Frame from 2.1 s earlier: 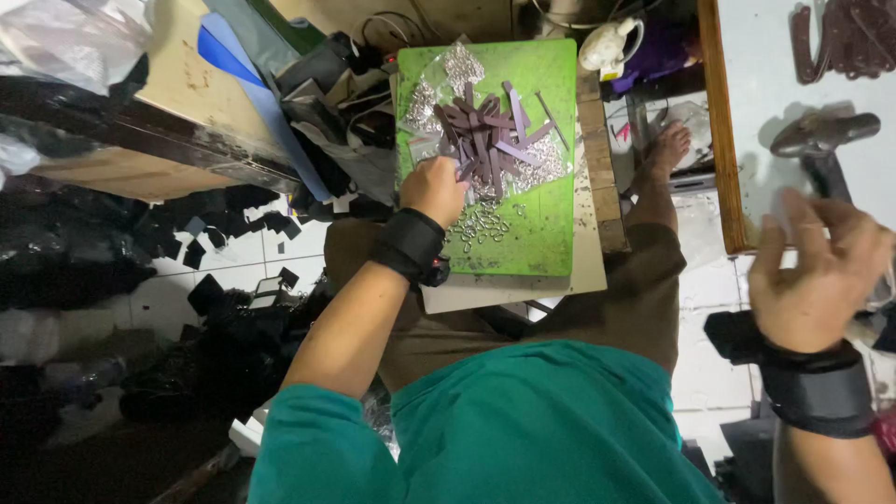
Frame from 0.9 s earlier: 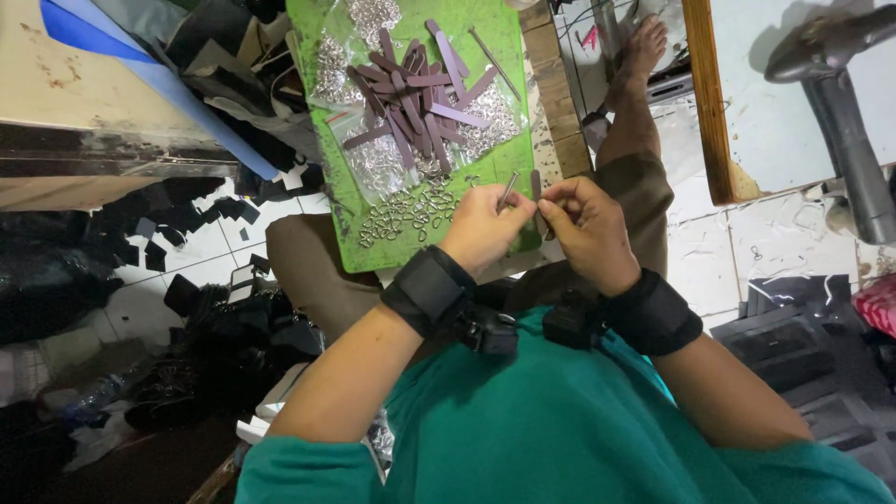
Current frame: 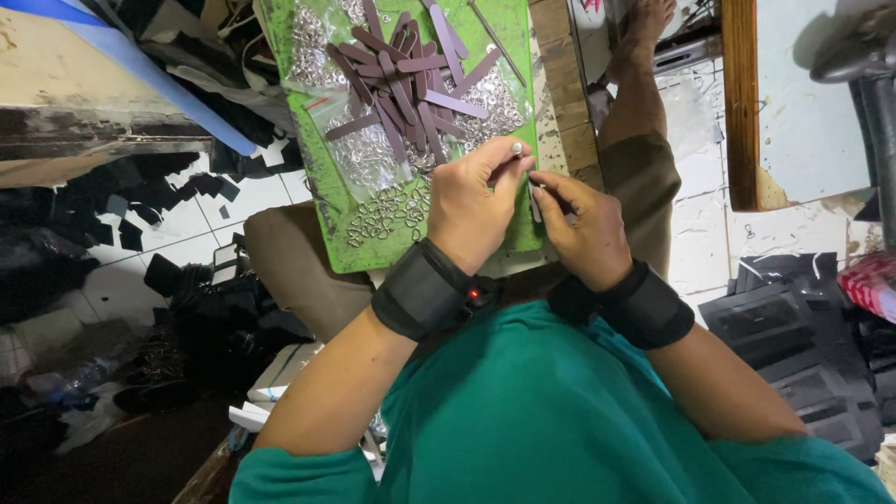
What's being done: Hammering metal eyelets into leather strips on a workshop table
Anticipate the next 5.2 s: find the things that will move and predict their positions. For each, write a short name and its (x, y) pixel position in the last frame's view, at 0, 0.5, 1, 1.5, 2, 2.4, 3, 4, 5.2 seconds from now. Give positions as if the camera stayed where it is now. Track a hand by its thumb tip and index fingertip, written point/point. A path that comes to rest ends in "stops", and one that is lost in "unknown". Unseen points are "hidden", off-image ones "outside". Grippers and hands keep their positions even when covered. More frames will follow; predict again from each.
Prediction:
metal hammer with dark handle: (876, 112) (876, 112) (876, 112) (876, 112) (860, 125) (754, 136) (613, 183) (550, 233) (608, 214)
small steel punch rod: (512, 154) (515, 154) (518, 155) (519, 157) (517, 162) (519, 166) (525, 160) (492, 132) (504, 188)
brown leather strip: (533, 196) (531, 196) (532, 197) (528, 200) (508, 213) stops
left hand: (529, 158)/(530, 153) (524, 156)/(532, 155) (524, 158)/(532, 158) (526, 158)/(530, 161) (517, 171)/(515, 164) (513, 167)/(508, 174) (528, 157)/(518, 167) (506, 144)/(511, 142) (513, 193)/(517, 193)
right hand: (538, 189)/(529, 174) (536, 191)/(528, 174) (535, 190)/(527, 173) (533, 191)/(522, 173) (846, 175)/(892, 135) (753, 194)/(757, 157) (621, 245)/(620, 188) (572, 269)/(562, 219) (618, 244)/(609, 205)

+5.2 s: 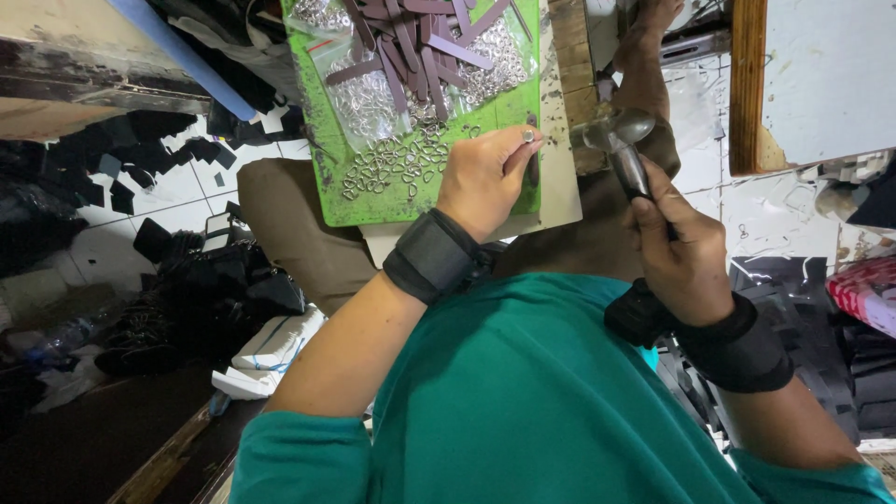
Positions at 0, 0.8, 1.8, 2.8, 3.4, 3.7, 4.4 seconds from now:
metal hammer with dark handle: (630, 171) (629, 172) (600, 143) (648, 174) (629, 185) stops
small steel punch rod: (526, 139) (535, 141) (544, 143) (512, 170) (528, 170) stops
left hand: (536, 144)/(539, 145) (539, 147)/(539, 147) (542, 152)/(535, 157) (523, 180)/(527, 170) (531, 180)/(536, 168) stops
right hand: (639, 199)/(634, 158) (636, 202)/(633, 161) (611, 174)/(602, 136) (652, 209)/(651, 169) (635, 218)/(633, 172) stops

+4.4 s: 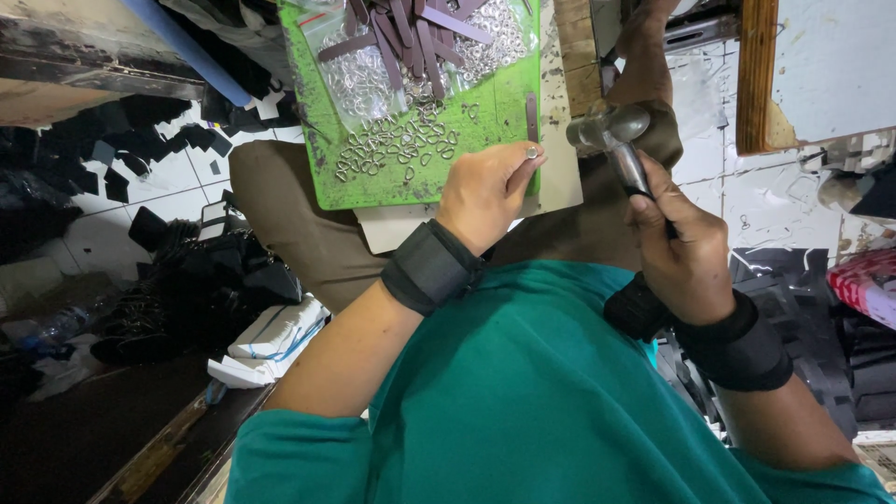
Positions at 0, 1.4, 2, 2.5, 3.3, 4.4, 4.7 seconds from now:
metal hammer with dark handle: (629, 168) (669, 222) (563, 152) (836, 104) outside outside outside
small steel punch rod: (531, 155) (543, 156) (536, 168) (506, 98) (608, 39) outside (541, 28)
left hand: (534, 164)/(536, 153) (535, 162)/(539, 152) (535, 171)/(542, 165) (500, 114)/(506, 108) (607, 76)/(593, 69) (630, 7)/outside (425, 54)/(414, 73)
right hand: (632, 203)/(634, 155) (667, 261)/(679, 237) (577, 179)/(587, 180) (826, 145)/(868, 88) outside (893, 66)/outside (834, 85)/(858, 37)

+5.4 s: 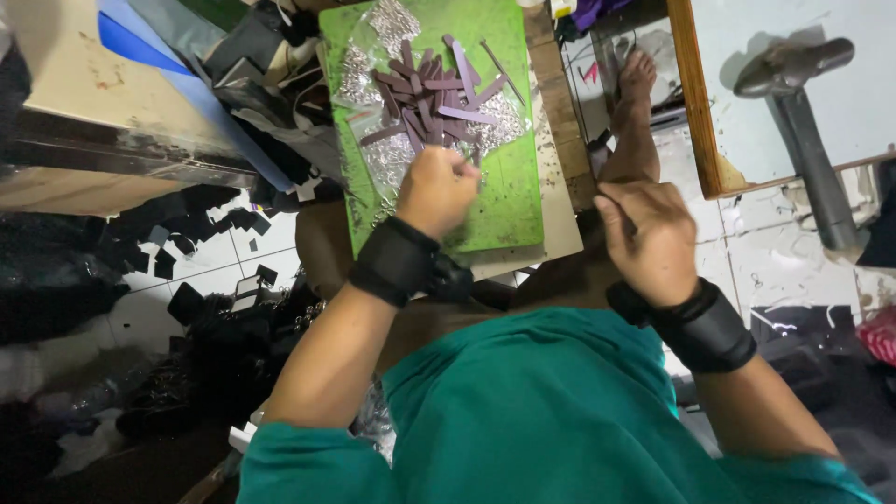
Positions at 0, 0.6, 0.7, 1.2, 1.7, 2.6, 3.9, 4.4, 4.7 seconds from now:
metal hammer with dark handle: (806, 140) (806, 140) (806, 140) (806, 140) (806, 140) (806, 140) (806, 140) (778, 141) (634, 166)
small steel punch rod: (466, 160) (513, 198) (503, 195) (486, 156) (496, 156) (514, 156) (517, 159) (518, 164) (520, 169)
brown leather strip: (459, 169) (537, 195) (542, 187) (540, 174) (527, 186) (526, 190) (521, 191) (512, 194) (512, 194)
left hand: (469, 176)/(475, 184) (526, 213)/(530, 218) (520, 201)/(516, 206) (478, 160)/(494, 164) (509, 159)/(513, 158) (524, 157)/(526, 157) (520, 161)/(522, 161) (513, 173)/(511, 173) (514, 172)/(513, 179)
right hand: (598, 196)/(598, 187) (542, 210)/(542, 196) (549, 208)/(544, 189) (550, 190)/(541, 168) (535, 204)/(524, 179) (533, 203)/(522, 176) (536, 207)/(525, 178) (772, 166)/(786, 131) (634, 188)/(636, 161)

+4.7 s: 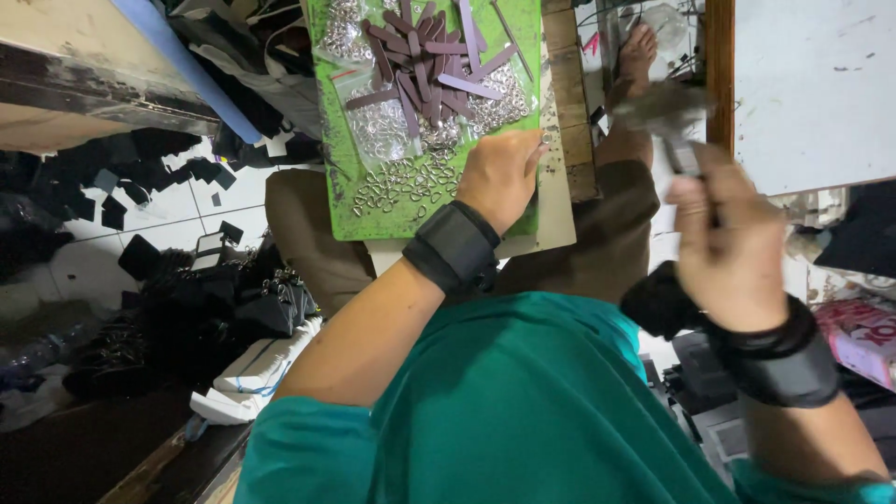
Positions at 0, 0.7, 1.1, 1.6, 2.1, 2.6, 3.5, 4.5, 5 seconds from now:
metal hammer with dark handle: (685, 158) (594, 140) (570, 152) (563, 160) (611, 176) (602, 191) (577, 215) (591, 208) (590, 208)
small steel punch rod: (542, 147) (542, 143) (539, 152) (506, 161) (518, 173) (503, 167) (503, 168) (524, 161) (525, 163)
left hand: (535, 149)/(533, 157) (535, 152)/(544, 148) (540, 149)/(535, 160) (521, 165)/(525, 162) (531, 179)/(536, 174) (520, 172)/(517, 170) (520, 180)/(511, 180) (533, 170)/(535, 167) (534, 171)/(533, 169)
right hand: (678, 181)/(682, 152) (603, 176)/(606, 172) (575, 172)/(573, 139) (569, 181)/(565, 146) (612, 194)/(611, 164) (603, 206)/(598, 175) (583, 233)/(581, 197) (595, 226)/(594, 194) (594, 225)/(594, 193)

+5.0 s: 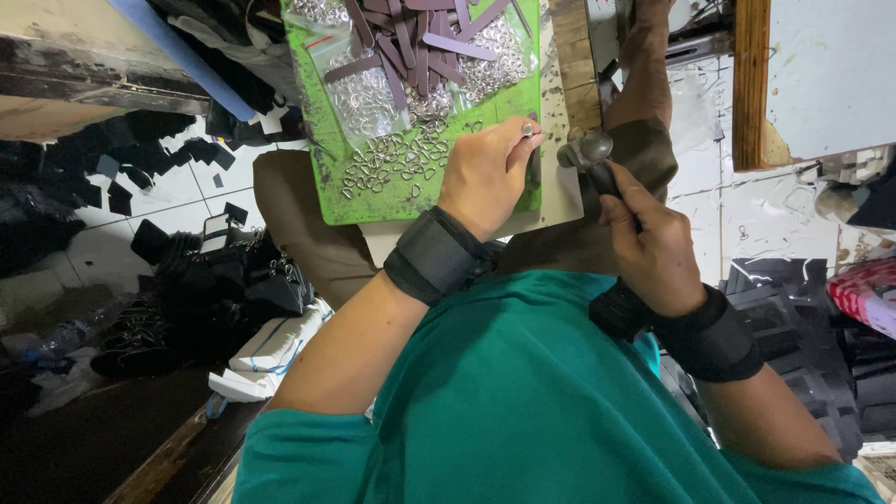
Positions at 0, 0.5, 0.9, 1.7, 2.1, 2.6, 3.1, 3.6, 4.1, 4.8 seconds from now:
metal hammer with dark handle: (602, 179) (615, 162) (629, 164) (571, 135) (642, 158) (626, 176) (626, 177) (626, 176) (623, 189) (601, 184)
small steel punch rod: (528, 132) (541, 137) (546, 140) (523, 155) (523, 168) (536, 169) (538, 171) (537, 170) (543, 172) (549, 169)
left hand: (538, 140)/(537, 138) (544, 141)/(540, 141) (541, 145)/(543, 137) (522, 163)/(532, 153) (530, 176)/(533, 179) (539, 172)/(548, 172) (542, 172)/(546, 174) (541, 172)/(547, 172) (544, 174)/(547, 168) (536, 173)/(553, 152)
right hand: (607, 198)/(606, 161) (619, 184)/(614, 139) (635, 202)/(640, 139) (574, 158)/(570, 112) (646, 181)/(637, 155) (631, 194)/(626, 159) (632, 193)/(625, 160) (631, 195)/(625, 160) (628, 209)/(623, 165) (617, 214)/(612, 204)

